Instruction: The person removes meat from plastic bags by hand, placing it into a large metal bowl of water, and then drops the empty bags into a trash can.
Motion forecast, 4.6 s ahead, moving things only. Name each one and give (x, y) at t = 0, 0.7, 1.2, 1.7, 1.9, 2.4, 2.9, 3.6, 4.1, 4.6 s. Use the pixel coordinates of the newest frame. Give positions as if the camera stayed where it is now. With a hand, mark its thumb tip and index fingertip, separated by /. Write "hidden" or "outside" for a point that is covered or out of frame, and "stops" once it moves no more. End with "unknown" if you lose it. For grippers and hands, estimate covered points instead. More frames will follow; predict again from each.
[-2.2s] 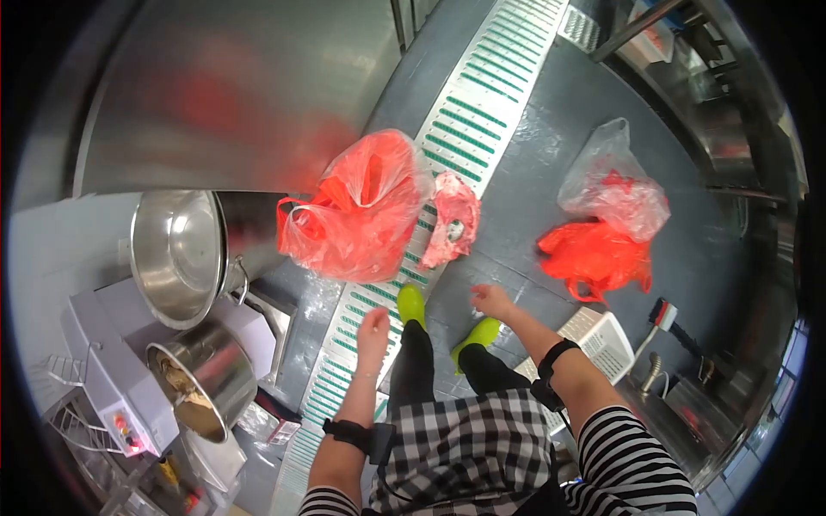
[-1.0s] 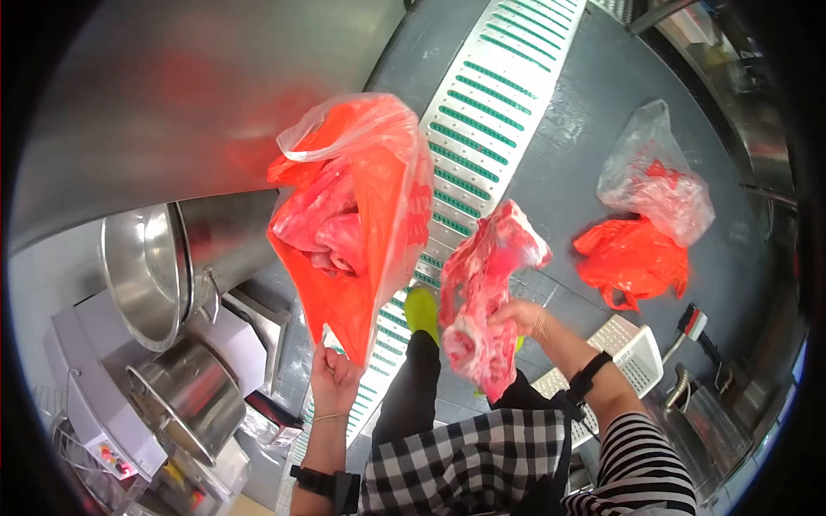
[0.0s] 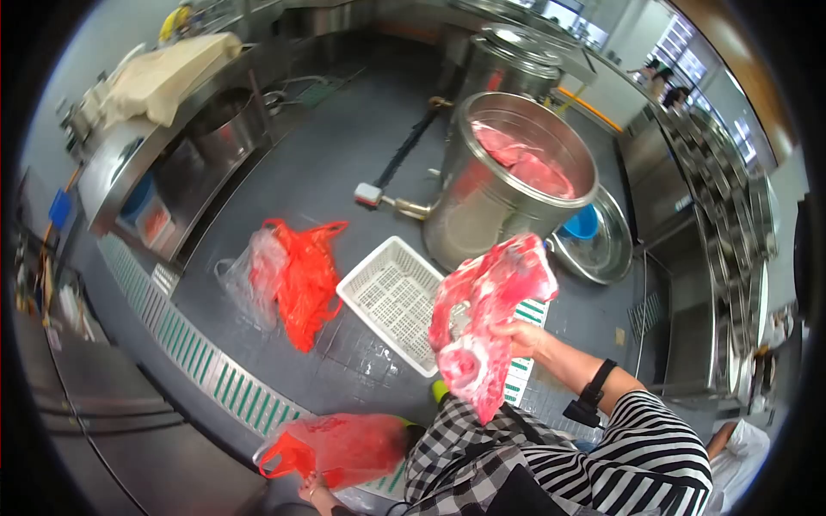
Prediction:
red plastic bag: (338, 449) (376, 380) (495, 342) (550, 349) (617, 317) (681, 163) (603, 119) (550, 154) (537, 146) (556, 131)
clear plastic bag: (351, 449) (401, 371) (498, 335) (570, 327) (638, 286) (684, 212) (610, 133) (564, 150) (551, 142) (572, 125)
meaty hip bone with round socket: (488, 320) (532, 155) (531, 171) (531, 171) (531, 171) hidden hidden hidden hidden hidden
left hand: (297, 485)/(300, 482) (321, 500)/(324, 483) (504, 389)/(512, 414) (557, 350)/(559, 366) (633, 300)/(638, 321) (703, 36)/(709, 49) (561, 2)/(561, 10) (512, 157)/(504, 167) (521, 175)/(506, 160) (540, 97)/(537, 98)
right hand: (490, 326)/(473, 322) (549, 142)/(539, 140) (457, 298)/(461, 267) (571, 297)/(566, 301) (631, 271)/(627, 270) (722, 119)/(721, 116) (656, 79)/(654, 75) (617, 174)/(603, 183) (596, 170)/(588, 173) (614, 149)/(606, 145)

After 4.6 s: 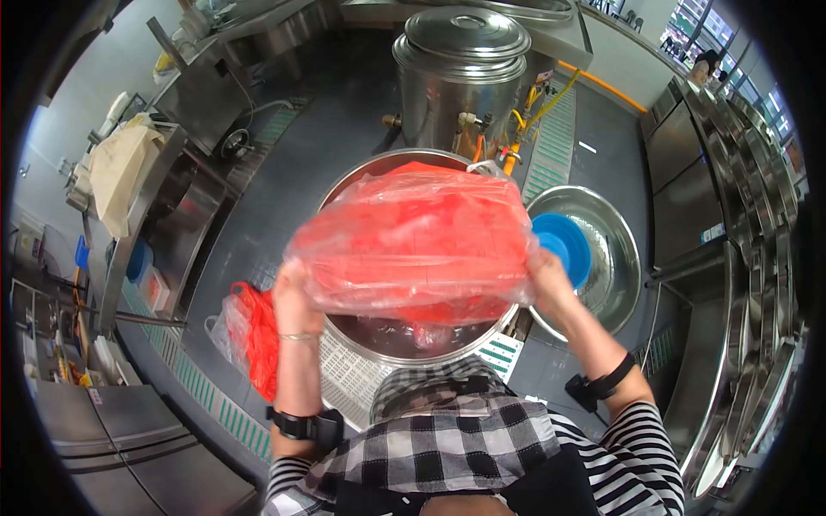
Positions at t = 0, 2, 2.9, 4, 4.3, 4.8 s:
red plastic bag: (413, 243) (414, 252) (414, 248) (409, 192) (388, 165) (406, 197)
clear plastic bag: (413, 252) hidden (469, 374) (568, 254) (557, 207) (587, 269)

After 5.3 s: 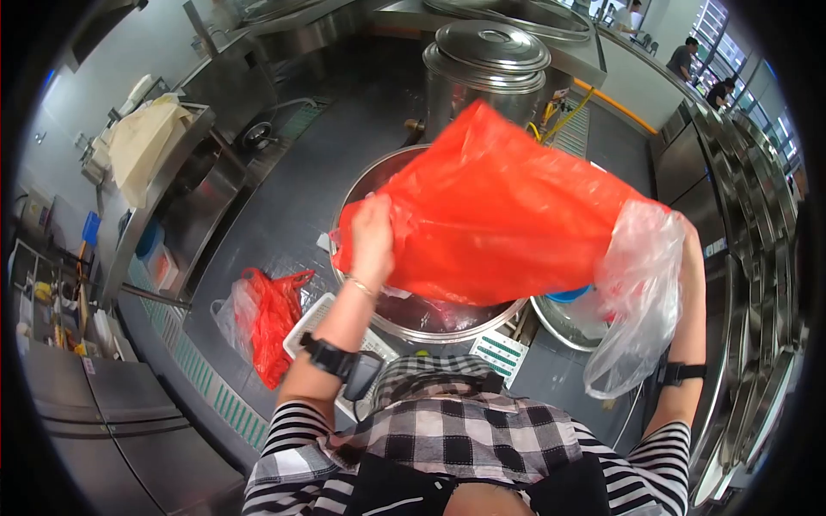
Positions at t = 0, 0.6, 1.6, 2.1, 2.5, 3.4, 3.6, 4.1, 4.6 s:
red plastic bag: (490, 213) (484, 230) (427, 231) (440, 228) (445, 238) (576, 202) (619, 210) (627, 206) (623, 252)
clear plastic bag: (636, 290) (537, 314) (524, 292) (505, 313) (529, 323) (588, 323) (601, 327) (590, 320) (601, 346)
broad flat shoulder blade bone: hidden hidden hidden (378, 283) (378, 283) (378, 283) (388, 279) (400, 280) (400, 280)
left hand: (389, 197)/(397, 207) (436, 254)/(427, 248) (323, 230)/(328, 238) (336, 205)/(336, 227) (324, 194)/(345, 210) (418, 228)/(412, 202) (458, 287)/(456, 239) (497, 259)/(499, 230) (466, 214)/(459, 189)
right hand: (675, 214)/(664, 216) (484, 246)/(482, 232) (492, 213)/(491, 198) (457, 260)/(454, 246) (507, 269)/(500, 250) (646, 245)/(651, 232) (679, 253)/(683, 240) (709, 222)/(704, 209) (707, 284)/(706, 276)

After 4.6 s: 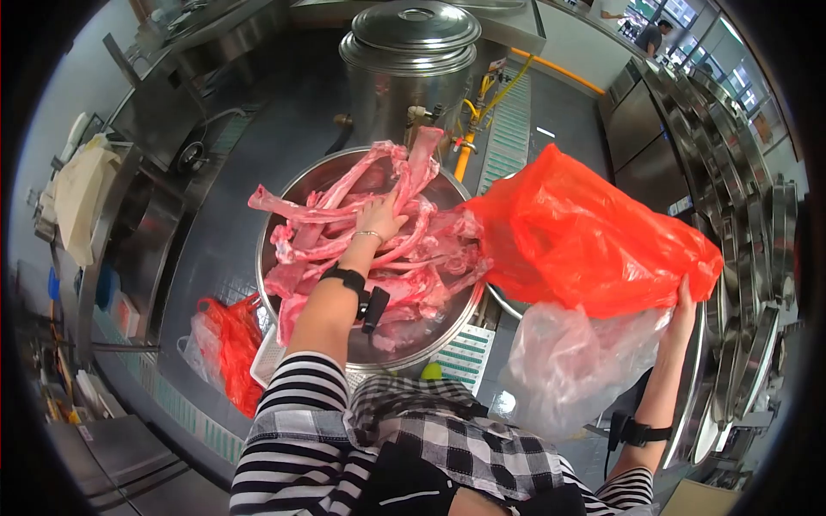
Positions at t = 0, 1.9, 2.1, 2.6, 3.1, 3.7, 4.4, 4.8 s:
red plastic bag: (587, 239) outside (99, 457) (259, 419) (320, 369) stops
clear plastic bag: (574, 361) (406, 383) (168, 324) (199, 376) (200, 332) stops
broad flat shoulder blade bone: (342, 299) (342, 299) (342, 299) (342, 299) (362, 300) (336, 293) (254, 363) (233, 430)
left hand: (406, 220)/(394, 192) (187, 461)/(176, 437) (140, 463)/(119, 461) (270, 407)/(251, 393) (402, 315)/(402, 290) (378, 316)/(375, 288) (205, 393)/(195, 372) (204, 467)/(194, 454)
right hand: (687, 273)/(685, 261) (350, 483)/(310, 453) (347, 447)/(325, 432) (470, 336)/(464, 315) (448, 300)/(448, 252) (442, 270)/(433, 250) (447, 301)/(443, 294) (396, 337)/(398, 330)

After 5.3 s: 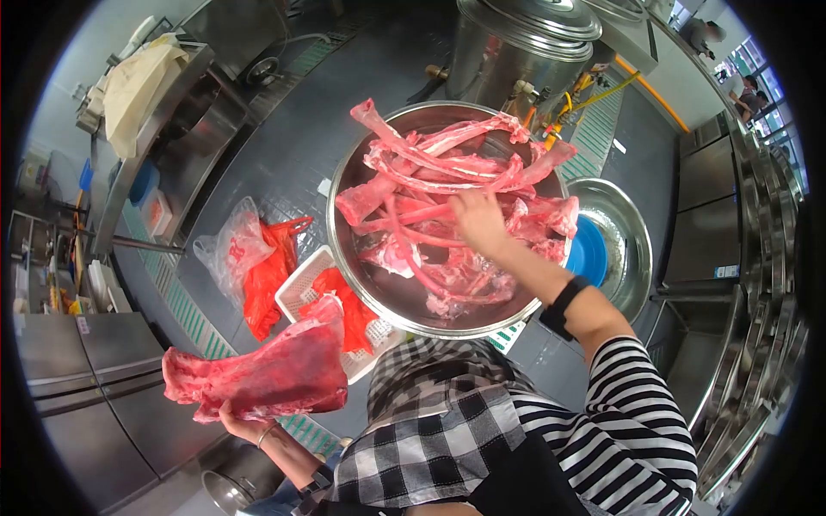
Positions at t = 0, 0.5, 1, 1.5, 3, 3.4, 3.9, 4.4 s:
long curved rib bone: (441, 186) (441, 186) (452, 180) (397, 287) (421, 273) hidden hidden hidden
long curved rib bone: (413, 155) (413, 155) (413, 155) (413, 155) (406, 295) (414, 273) stops
long curved rib bone: (477, 188) (477, 188) (477, 188) (477, 188) (477, 188) (423, 186) (421, 147) (456, 105)
left hand: (225, 402)/(220, 387) (227, 399)/(225, 386) (226, 390)/(225, 379) (227, 393)/(226, 382) (234, 395)/(229, 379) (235, 404)/(232, 391) (235, 411)/(233, 402) (223, 402)/(219, 387)
right hand: (453, 224)/(450, 205) (471, 297)/(467, 287) (491, 189)/(487, 176) (484, 304)/(483, 297) (475, 316)/(473, 297) (455, 197)/(441, 179) (472, 157)/(467, 133) (467, 137)/(489, 119)

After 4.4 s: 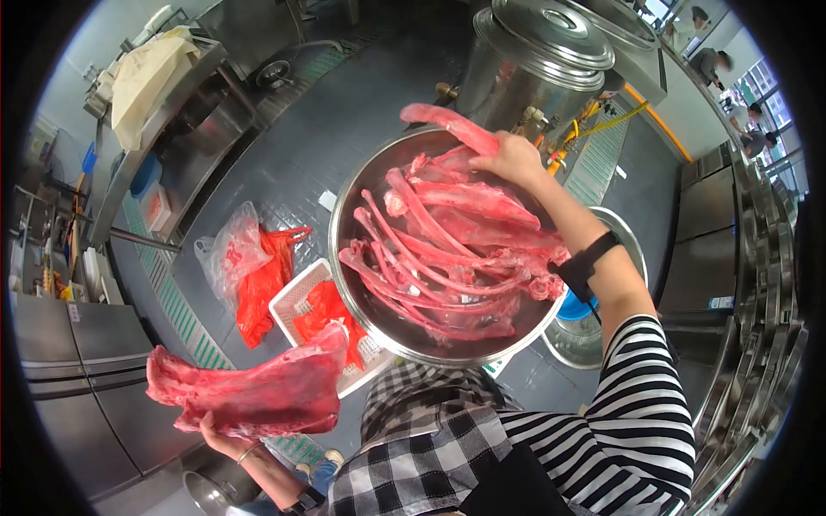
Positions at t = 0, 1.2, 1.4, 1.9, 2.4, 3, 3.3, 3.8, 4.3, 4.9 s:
broad flat shoulder blade bone: (256, 391) (437, 289) (448, 279) (439, 278) (451, 263) (442, 278) (444, 277) (441, 270) (442, 260) (441, 280)
long curved rib bone: (465, 129) (451, 186) (448, 181) (527, 157) (506, 144) (493, 126) (472, 158) (476, 168) stops
left hand: (207, 415)/(205, 399) (411, 278)/(387, 253) (428, 275)/(397, 255) (422, 285)/(387, 267) (431, 260)/(401, 247) (411, 274)/(385, 260) (414, 272)/(388, 260) (438, 292)/(397, 278) (375, 270)/(359, 269) (335, 218)/(333, 219)
right hand: (474, 165)/(497, 146) (442, 248)/(437, 223) (468, 224)/(474, 195) (563, 201)/(561, 183) (537, 162)/(535, 150) (555, 161)/(552, 146) (528, 190)/(524, 179) (486, 269)/(484, 240) (483, 258)/(478, 237) (509, 273)/(504, 252)

